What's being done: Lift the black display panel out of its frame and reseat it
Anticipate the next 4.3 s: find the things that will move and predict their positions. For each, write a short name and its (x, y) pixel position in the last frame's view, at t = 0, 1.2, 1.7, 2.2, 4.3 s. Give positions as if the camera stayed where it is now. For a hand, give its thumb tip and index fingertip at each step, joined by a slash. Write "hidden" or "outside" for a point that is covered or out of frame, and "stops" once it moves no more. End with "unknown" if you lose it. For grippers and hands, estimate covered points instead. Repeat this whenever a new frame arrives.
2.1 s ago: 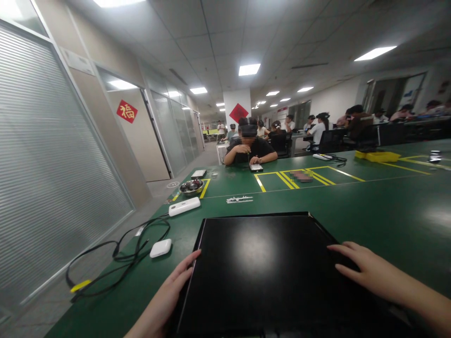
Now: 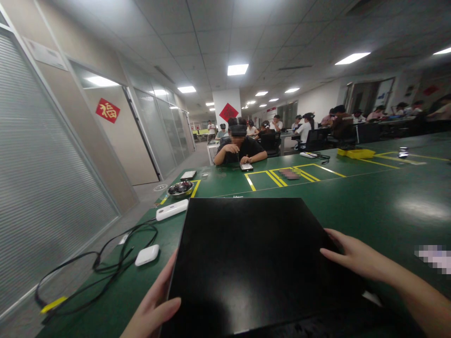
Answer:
black flat display panel: (256, 255) (280, 236) (348, 197) (357, 209) (270, 246)
left hand: (180, 288)/(180, 251) (172, 269)/(178, 251) (173, 270)/(180, 251) (179, 280)/(186, 257) (180, 276)/(182, 254)
right hand: (321, 248)/(315, 231) (352, 225)/(333, 227) (364, 215)/(362, 210) (379, 226)/(386, 222) (336, 236)/(332, 229)

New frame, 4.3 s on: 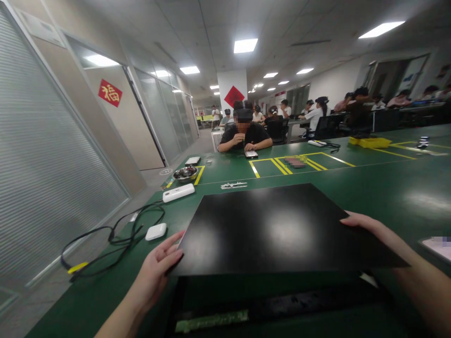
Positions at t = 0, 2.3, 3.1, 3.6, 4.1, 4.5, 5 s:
black flat display panel: (272, 228) (262, 236) (262, 243) stops
left hand: (186, 250)/(187, 232) (194, 264)/(192, 248) (195, 265)/(196, 248) (196, 266)/(200, 250) (196, 260)/(199, 248) (190, 256)/(187, 241) (189, 257)/(191, 244)
right hand: (339, 222)/(335, 215) (325, 232)/(325, 223) (324, 237)/(325, 229) (325, 237)/(325, 230) (320, 235)/(316, 229) (320, 236)/(313, 227) (320, 235)/(311, 227)

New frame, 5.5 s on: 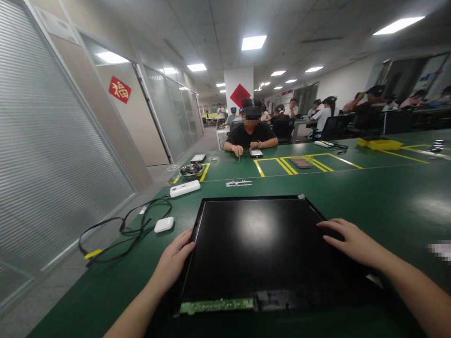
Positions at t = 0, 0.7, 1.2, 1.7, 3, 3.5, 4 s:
black flat display panel: (262, 242) (260, 240) (260, 239) (259, 238) (263, 233) (266, 230) (280, 225)
left hand: (194, 240)/(201, 230) (200, 243)/(197, 226) (203, 240)/(205, 227) (199, 247)/(202, 229) (199, 251)/(199, 227) (180, 241)/(186, 220) (193, 236)/(200, 226)
right hand: (324, 235)/(316, 227) (324, 234)/(316, 225) (324, 234)/(316, 225) (324, 234)/(317, 225) (329, 221)/(322, 218) (350, 210)/(327, 203) (354, 211)/(337, 203)

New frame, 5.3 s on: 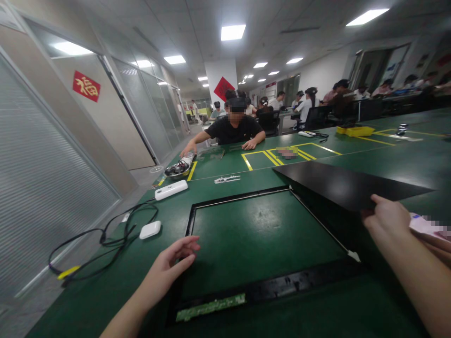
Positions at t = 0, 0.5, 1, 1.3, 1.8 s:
black flat display panel: (345, 182) (339, 183) (334, 184) (338, 181) (297, 184)
left hand: (195, 254)/(199, 240) (196, 256)/(200, 241) (196, 257)/(200, 243) (197, 257)/(201, 242) (178, 234)/(183, 227)

